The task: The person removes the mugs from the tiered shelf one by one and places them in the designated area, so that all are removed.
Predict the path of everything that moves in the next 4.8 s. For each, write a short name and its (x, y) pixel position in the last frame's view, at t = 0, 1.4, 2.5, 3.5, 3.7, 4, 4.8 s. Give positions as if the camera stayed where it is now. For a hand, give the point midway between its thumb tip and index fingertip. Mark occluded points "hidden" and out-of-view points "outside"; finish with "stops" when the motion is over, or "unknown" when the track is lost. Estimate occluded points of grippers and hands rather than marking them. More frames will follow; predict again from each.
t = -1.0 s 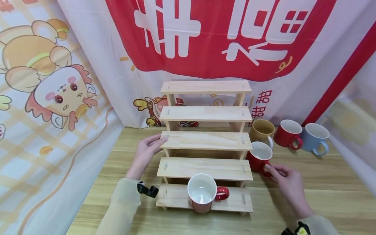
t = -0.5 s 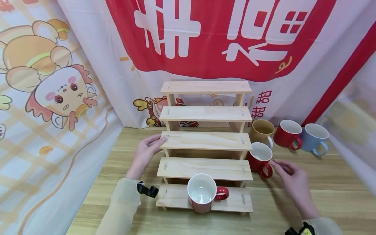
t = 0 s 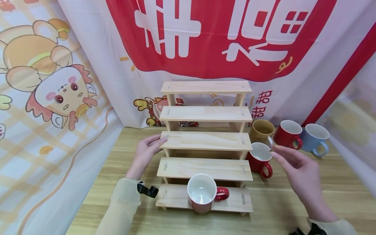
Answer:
red mug with white interior: (202, 193) (202, 193) (203, 193) (239, 171) (254, 164) (275, 152) (304, 140)
right hand: (270, 148) (214, 191) (216, 191) (258, 176) (273, 170) (295, 161) (318, 148)

